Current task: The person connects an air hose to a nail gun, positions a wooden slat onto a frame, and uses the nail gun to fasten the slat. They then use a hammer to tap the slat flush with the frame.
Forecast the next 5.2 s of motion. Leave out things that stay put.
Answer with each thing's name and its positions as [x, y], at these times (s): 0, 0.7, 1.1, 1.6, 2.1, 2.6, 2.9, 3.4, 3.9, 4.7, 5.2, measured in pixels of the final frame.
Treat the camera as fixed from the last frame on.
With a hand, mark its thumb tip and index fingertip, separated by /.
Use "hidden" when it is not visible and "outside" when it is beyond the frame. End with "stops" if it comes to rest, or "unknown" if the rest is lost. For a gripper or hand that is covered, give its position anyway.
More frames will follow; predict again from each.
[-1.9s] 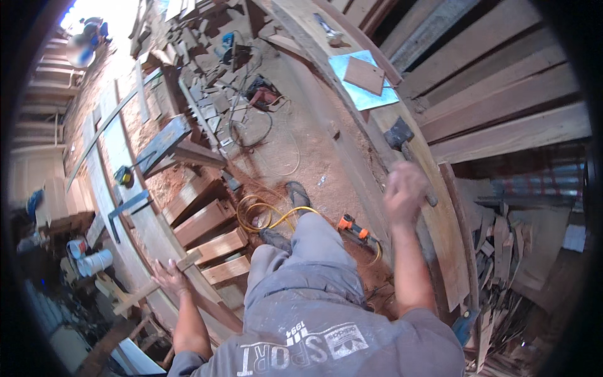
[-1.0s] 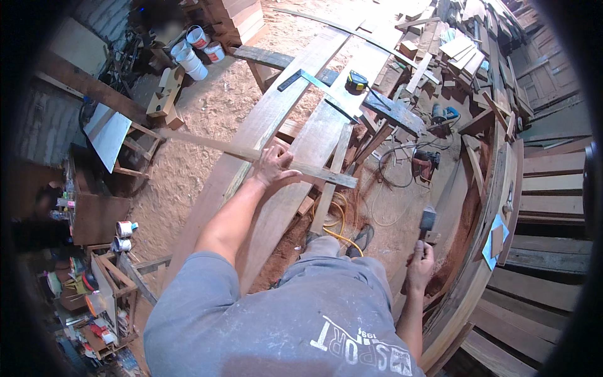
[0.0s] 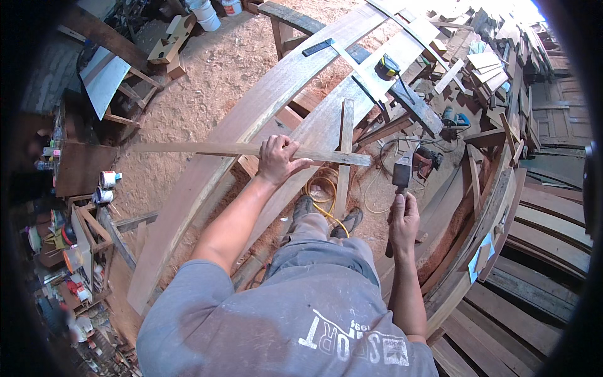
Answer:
hatchet with dark wooden handle: [399, 193] [386, 188] [387, 194] [361, 166] [346, 137] [342, 150] [341, 151] [345, 149] [346, 152] [340, 153] [335, 153]
long wooden slat with short crosspiece: [264, 151] [263, 148] [247, 177] [251, 196] stops
left hand: [312, 163]/[298, 147] [317, 157]/[302, 141] [296, 157]/[277, 150] [299, 166]/[287, 152] [302, 164]/[297, 150] stops
right hand: [398, 196]/[398, 197] [375, 190]/[382, 192] [376, 194]/[381, 194] [358, 172]/[365, 161] [344, 144]/[350, 131] [339, 148]/[340, 156] [340, 149]/[339, 155] [338, 148]/[339, 155] [341, 148]/[340, 155] [334, 150]/[338, 157] [332, 149]/[331, 158]

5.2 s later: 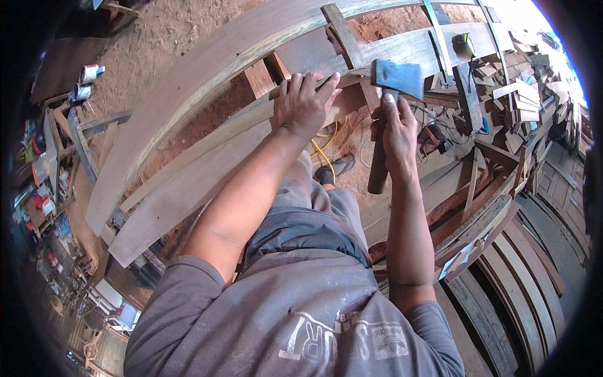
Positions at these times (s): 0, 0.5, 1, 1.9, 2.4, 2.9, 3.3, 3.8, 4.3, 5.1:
hatchet with dark wooden handle: [389, 102] [385, 99] [401, 88] [395, 89] [385, 92] [395, 93] [391, 88] [397, 88] [382, 89] [432, 205]
right hand: [388, 96]/[378, 104] [384, 112]/[393, 94] [398, 101]/[407, 76] [398, 103]/[399, 69] [388, 99]/[390, 68] [392, 97]/[397, 80] [388, 99]/[395, 91] [388, 95]/[397, 83] [379, 99]/[387, 89] [429, 198]/[432, 195]

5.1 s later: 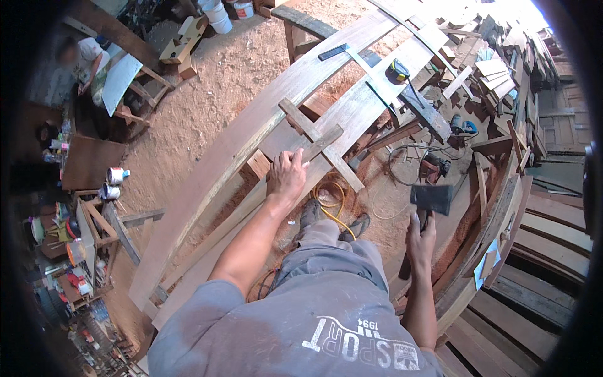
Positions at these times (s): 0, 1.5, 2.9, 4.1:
hatchet with dark wooden handle: [423, 219] [369, 174] [347, 163] [352, 149]
left hand: [305, 165]/[299, 149] [315, 164]/[311, 148] stops
right hand: [416, 215]/[420, 212] [364, 174]/[366, 169] [344, 150]/[340, 156] [351, 157]/[354, 141]

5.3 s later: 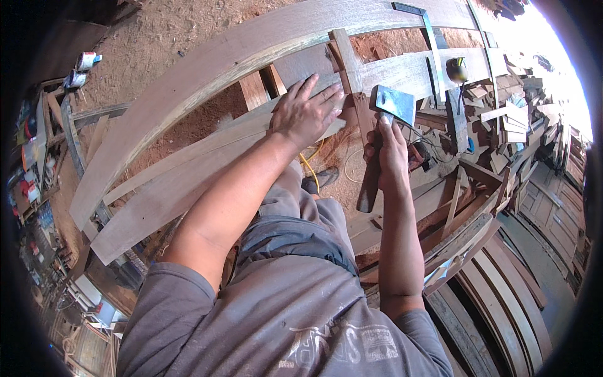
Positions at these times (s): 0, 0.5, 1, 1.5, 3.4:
hatchet with dark wooden handle: [384, 127] [370, 139] [373, 141] [384, 157] [386, 143]
right hand: [380, 118]/[371, 121] [372, 126]/[365, 128] [375, 126]/[366, 125] [391, 147]/[379, 148] [391, 127]/[379, 136]

